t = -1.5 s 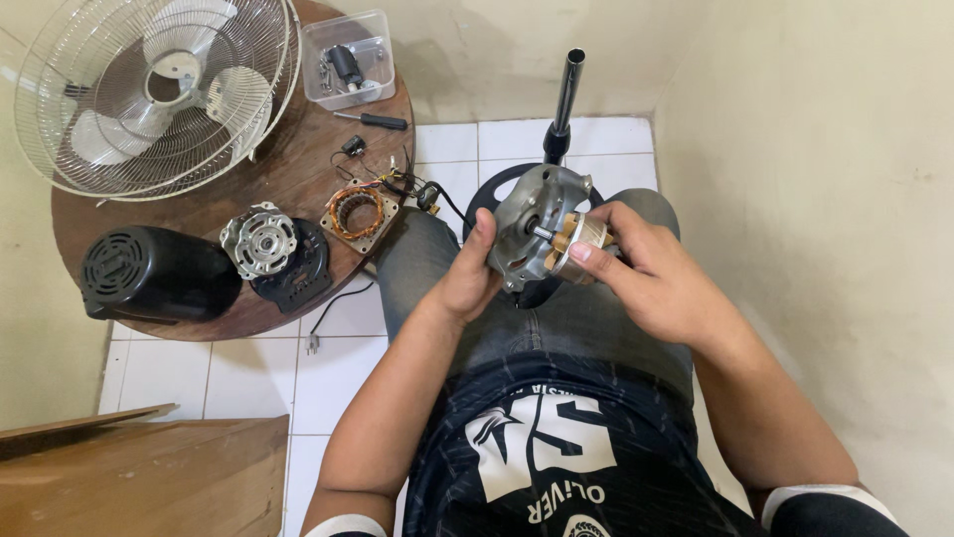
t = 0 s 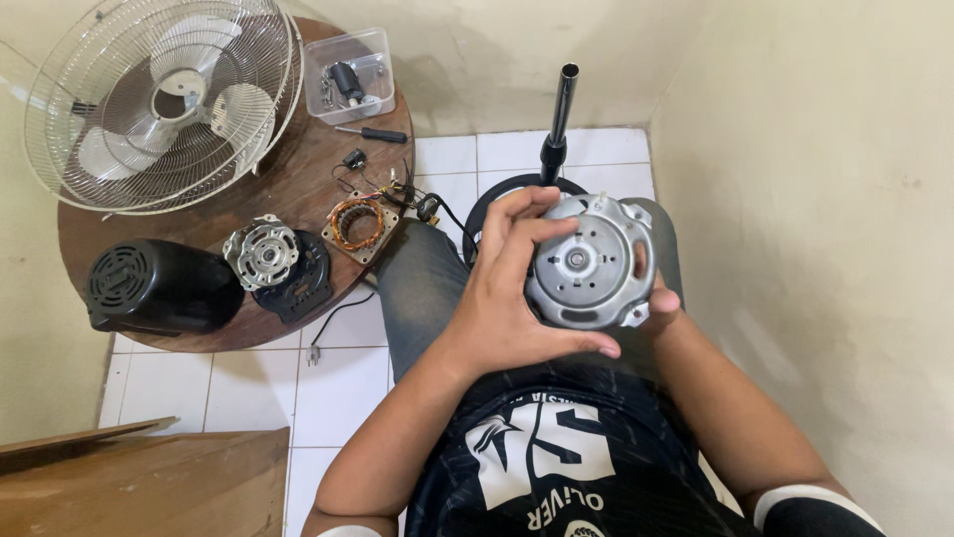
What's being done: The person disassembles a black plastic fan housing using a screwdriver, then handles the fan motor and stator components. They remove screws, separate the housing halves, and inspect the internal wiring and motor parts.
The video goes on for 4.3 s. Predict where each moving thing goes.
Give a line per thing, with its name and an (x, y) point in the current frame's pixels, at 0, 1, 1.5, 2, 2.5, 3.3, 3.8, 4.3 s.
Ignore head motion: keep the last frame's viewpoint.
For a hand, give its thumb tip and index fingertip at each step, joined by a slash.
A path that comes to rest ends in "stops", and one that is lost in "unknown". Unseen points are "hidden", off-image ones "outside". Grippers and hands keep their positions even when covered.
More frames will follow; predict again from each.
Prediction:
silver metal motor end cover: (586, 261) (603, 270) (560, 189) (524, 186) (498, 205) (453, 216) (461, 206) (458, 205)
motor rotor with steel shaft: hidden hidden (570, 221) (539, 212) (499, 212) (456, 216) (467, 199) (465, 186)
left hand: (609, 356)/(569, 221) (605, 364)/(560, 221) (593, 291)/(523, 169) (549, 246)/(495, 180) (484, 223)/(470, 198) (449, 220)/(406, 199) (387, 227)/(357, 204) (394, 237)/(396, 197)
right hand: (672, 305)/(576, 212) (685, 305)/(612, 222) (615, 186)/(558, 219) (582, 202)/(547, 219) (537, 246)/(531, 210) (474, 195)/(458, 189) (485, 178)/(459, 177) (490, 158)/(450, 184)

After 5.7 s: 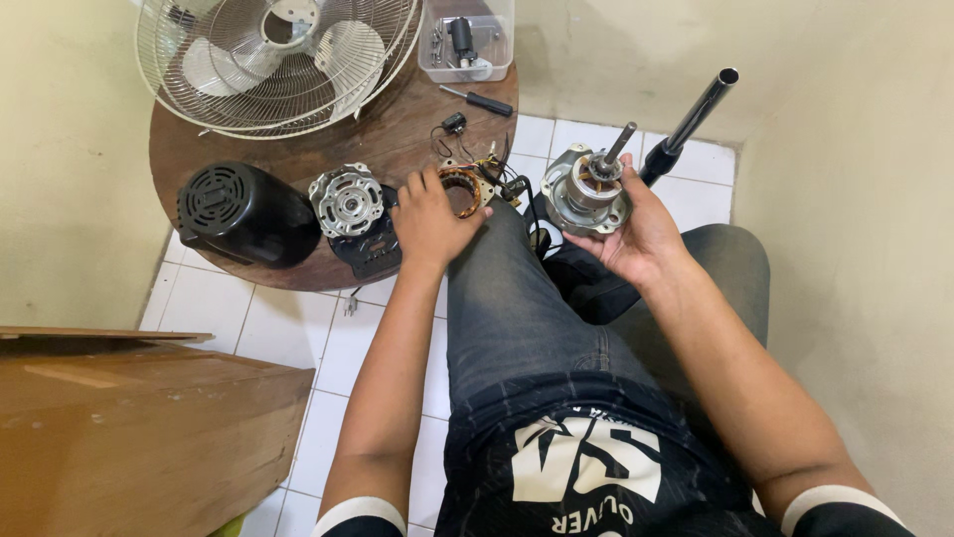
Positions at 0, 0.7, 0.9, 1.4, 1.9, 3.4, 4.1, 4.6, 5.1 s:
silver metal motor end cover: (584, 197) (584, 200) (571, 202) (550, 215) (579, 219) (671, 273) (666, 285) (674, 276) (657, 277)
motor rotor with steel shaft: (593, 180) (594, 186) (578, 187) (558, 202) (587, 206) (671, 225) (674, 236) (711, 224) (683, 228)
copper-wound stator with wires: (459, 194) (459, 199) (452, 202) (447, 205) (473, 206) (710, 231) (690, 242) (712, 227) (688, 230)
left hand: (489, 215)/(431, 169) (433, 194)/(460, 161) (439, 184)/(487, 171) (443, 195)/(480, 204) (432, 216)/(500, 190) (663, 275)/(741, 177) (673, 280)/(724, 194) (656, 206)/(669, 164) (645, 239)/(653, 181)
right hand: (630, 159)/(587, 171) (631, 168)/(589, 177) (611, 167)/(570, 180) (586, 181)/(549, 197) (619, 185)/(579, 200) (743, 206)/(692, 194) (723, 223)/(682, 212) (766, 212)/(702, 194) (726, 214)/(684, 202)

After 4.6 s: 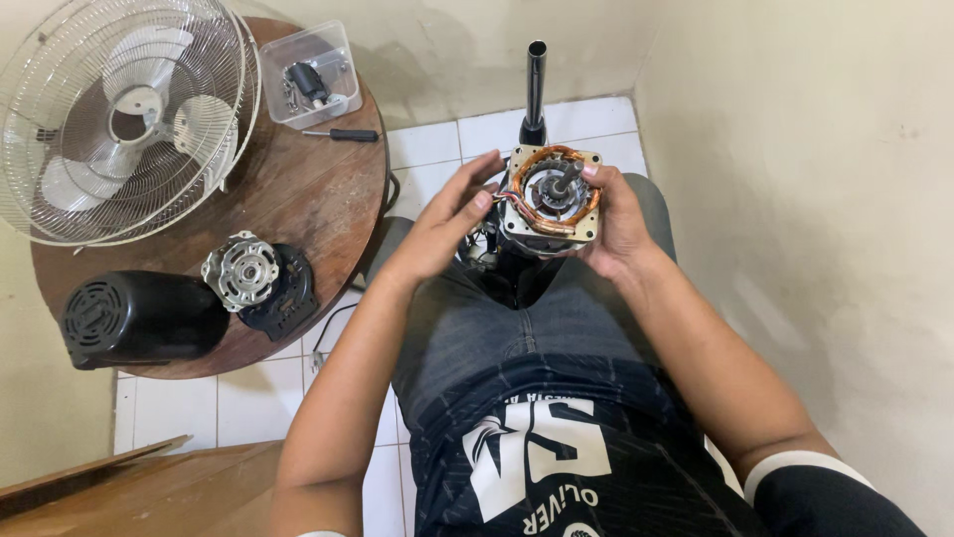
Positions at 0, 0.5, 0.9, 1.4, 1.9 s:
motor rotor with steel shaft: (555, 191) (541, 201) (518, 216) (502, 212) (493, 230)
copper-wound stator with wires: (552, 194) (539, 202) (516, 217) (501, 213) (492, 232)
left hand: (490, 193)/(497, 150) (498, 224)/(491, 170) (475, 242)/(467, 177) (459, 244)/(448, 173) (513, 279)/(455, 186)
right hand: (588, 165)/(542, 166) (566, 177)/(536, 177) (540, 202)/(516, 181) (553, 168)/(506, 184) (541, 184)/(502, 202)

